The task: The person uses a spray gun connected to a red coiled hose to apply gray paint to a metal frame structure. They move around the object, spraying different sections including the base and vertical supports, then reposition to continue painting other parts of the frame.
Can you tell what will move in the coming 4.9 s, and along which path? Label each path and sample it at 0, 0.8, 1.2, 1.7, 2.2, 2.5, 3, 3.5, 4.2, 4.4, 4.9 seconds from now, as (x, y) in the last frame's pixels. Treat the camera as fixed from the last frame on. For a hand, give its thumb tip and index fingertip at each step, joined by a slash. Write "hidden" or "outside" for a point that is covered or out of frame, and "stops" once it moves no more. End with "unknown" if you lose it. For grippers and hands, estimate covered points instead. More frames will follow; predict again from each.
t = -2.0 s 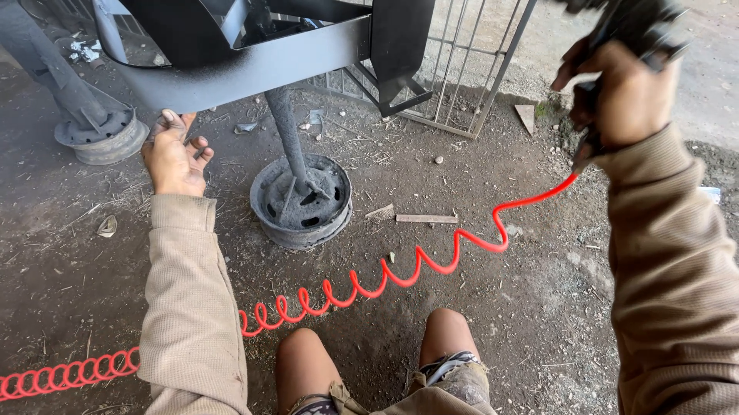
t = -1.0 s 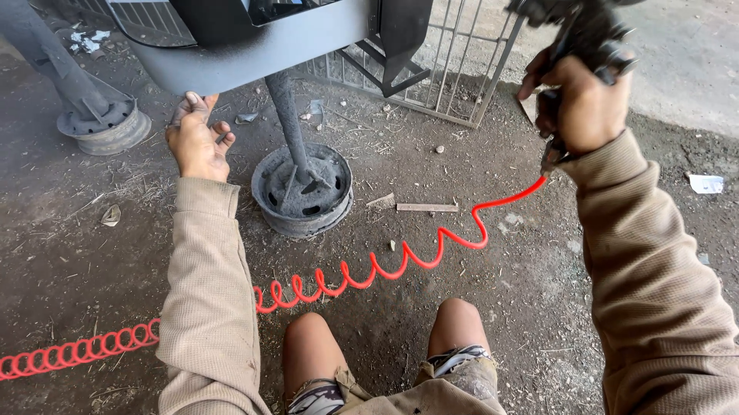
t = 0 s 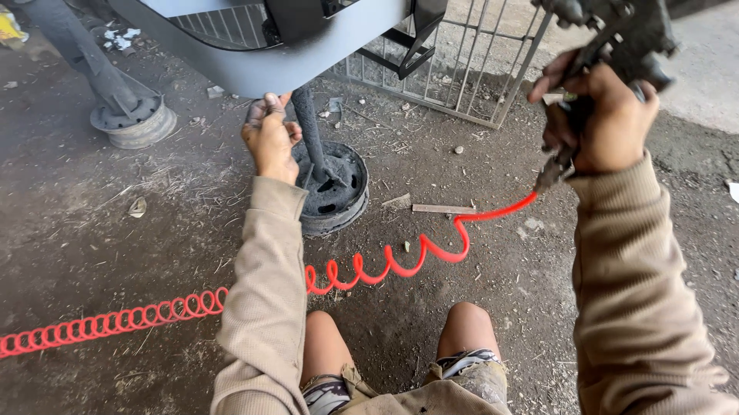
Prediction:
paint spray gun with black cup: (624, 40) (510, 98) (526, 94) (542, 75) (552, 73) (556, 97) (568, 106) (569, 116) (552, 139) (559, 134) (550, 140)
red coiled air hose: (214, 302) (160, 362) outside (154, 407) outside (176, 406) (187, 390) (196, 410) (208, 393) (206, 379) (211, 390)
gray and black metal frame: (306, 35) (301, 39) (300, 26) (300, 21) (297, 22) (303, 26) (307, 24) (308, 24) (308, 39) stops
left hand: (275, 95)/(281, 99) (294, 93)/(299, 99) stops
right hand: (576, 83)/(554, 78) (456, 167)/(429, 155) (473, 171)/(447, 158) (486, 148)/(464, 138) (491, 149)/(463, 138) (504, 164)/(477, 154) (518, 170)/(493, 157) (523, 173)/(500, 160) (511, 197)/(486, 187) (517, 185)/(497, 175) (512, 192)/(493, 183)

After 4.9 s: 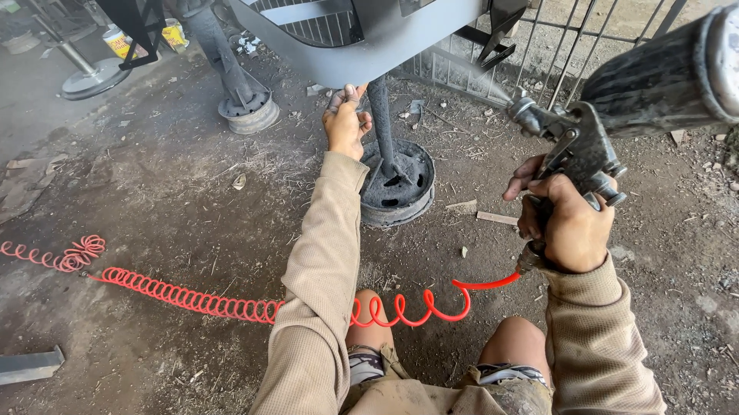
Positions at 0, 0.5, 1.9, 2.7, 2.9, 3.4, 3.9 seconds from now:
paint spray gun with black cup: (589, 136) (582, 139) (701, 217) (639, 204) (629, 206) (582, 171) (430, 182)
red coiled air hose: (237, 309) (234, 298) (261, 310) (260, 284) (261, 283) (265, 279) (244, 276)
gray and black metal frame: (372, 37) (371, 35) (326, 52) (315, 46) (319, 50) (287, 117) (287, 117)
left hand: (354, 85)/(358, 88) (350, 85)/(360, 91) (374, 102)/(369, 92) (397, 30)/(399, 31) (415, 23)/(421, 30) (444, 155)/(452, 148) (414, 265)/(417, 256)
right hand: (539, 188)/(522, 177) (529, 187)/(519, 174) (647, 246)/(610, 209) (597, 237)/(560, 213) (588, 238)/(553, 215) (543, 191)/(518, 184) (407, 215)/(392, 206)

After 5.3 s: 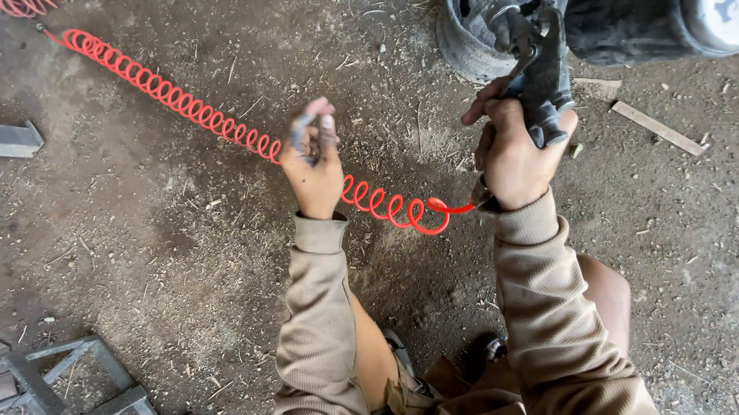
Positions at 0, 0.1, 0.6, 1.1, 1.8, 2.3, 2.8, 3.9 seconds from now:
paint spray gun with black cup: (548, 63) (531, 67) (546, 66) (554, 72) (514, 74) (615, 70) (623, 85) (664, 105)
red coiled air hose: (242, 135) (244, 137) (241, 130) (249, 138) (247, 149) (260, 148) (264, 149) (255, 156)
left hand: (327, 119)/(325, 104) (332, 130)/(334, 124) (315, 119)/(325, 139) (314, 126)/(325, 143) (326, 130)/(336, 146) (334, 131)/(342, 146) (339, 132)/(347, 147) (348, 131)/(355, 147)
right hand: (493, 101)/(487, 105) (476, 110)/(470, 110) (492, 101)/(481, 109) (496, 108)/(483, 113) (461, 115)/(453, 115) (542, 108)/(530, 106) (544, 117)/(534, 114) (567, 140)/(556, 137)

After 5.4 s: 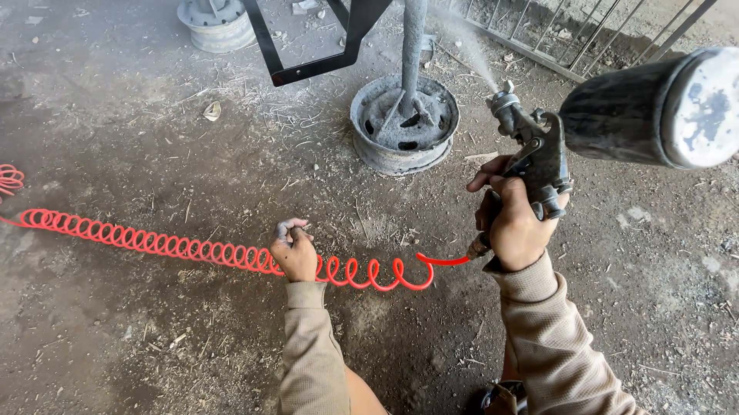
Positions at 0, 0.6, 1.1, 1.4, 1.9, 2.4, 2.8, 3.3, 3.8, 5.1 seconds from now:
paint spray gun with black cup: (548, 148) (573, 139) (563, 132) (606, 122) (634, 72) outside outside outside outside outside
red coiled air hose: (225, 254) (231, 256) (231, 275) (225, 262) (222, 304) (220, 280) (207, 241) (208, 237) (231, 235) (253, 243)
left hand: (295, 231)/(304, 226) (302, 220)/(302, 216) (307, 220)/(307, 217) (309, 222)/(309, 218) (331, 239)/(315, 246) (333, 216)/(324, 205) (327, 181)/(329, 172) (314, 161)/(317, 155) (335, 170)/(337, 164) (361, 182)/(363, 178)
right hand: (494, 177)/(486, 178) (516, 173)/(505, 169) (506, 172)/(495, 167) (539, 165)/(524, 160) (566, 139)/(546, 143) (660, 59)/(630, 66) (668, 15)/(635, 15) outside (676, 40)/(659, 50) (688, 62)/(663, 62)

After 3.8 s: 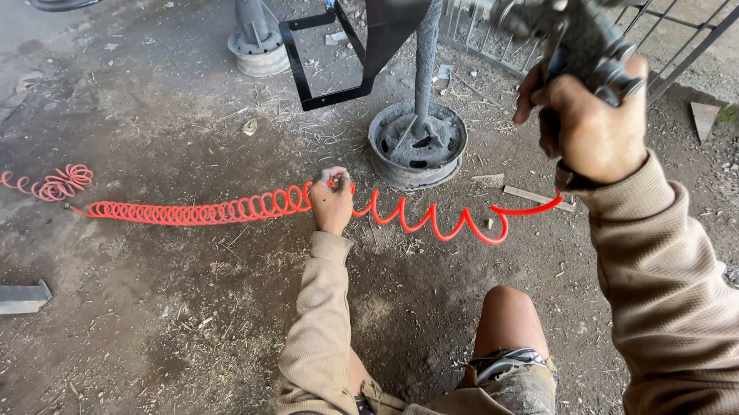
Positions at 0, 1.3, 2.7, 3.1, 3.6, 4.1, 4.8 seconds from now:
paint spray gun with black cup: (595, 40) (587, 52) outside (668, 13) (688, 3) (620, 40) outside
red coiled air hose: (266, 205) (279, 214) (288, 219) (292, 218) (291, 220) (296, 222) (285, 223)
left hand: (345, 177)/(347, 173) (365, 188)/(368, 185) (379, 196)/(381, 192) (380, 198)/(382, 195) (384, 204)/(387, 201) (387, 207)/(390, 205) (383, 202)/(386, 199)
right hand: (539, 96)/(533, 101) (557, 108)/(545, 107) (618, 20)/(600, 48) (607, 64)/(609, 85) (617, 43)/(599, 65) (587, 95)/(577, 110) (603, 15)/(588, 41)

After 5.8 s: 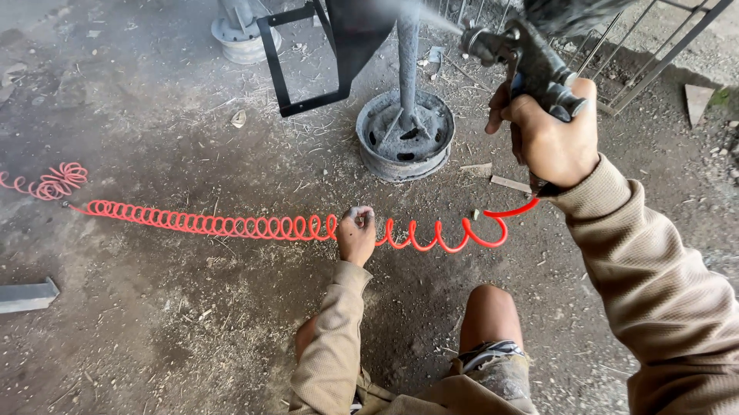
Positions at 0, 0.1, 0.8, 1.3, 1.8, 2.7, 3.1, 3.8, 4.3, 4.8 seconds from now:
paint spray gun with black cup: (540, 60) outside hidden outside outside outside outside outside outside outside
red coiled air hose: (277, 228) (265, 207) outside outside outside outside outside outside outside outside
left hand: (371, 216)/(373, 212) (367, 213)/(369, 209) (396, 216)/(394, 213) (503, 117)/(507, 117) (507, 108)/(513, 104) (492, 140)/(496, 136) (497, 149)/(500, 145) (487, 162)/(489, 159) (476, 175)/(477, 169) (473, 178)/(475, 174)
right hand: (508, 110)/(496, 116) (527, 64)/(513, 81) unknown

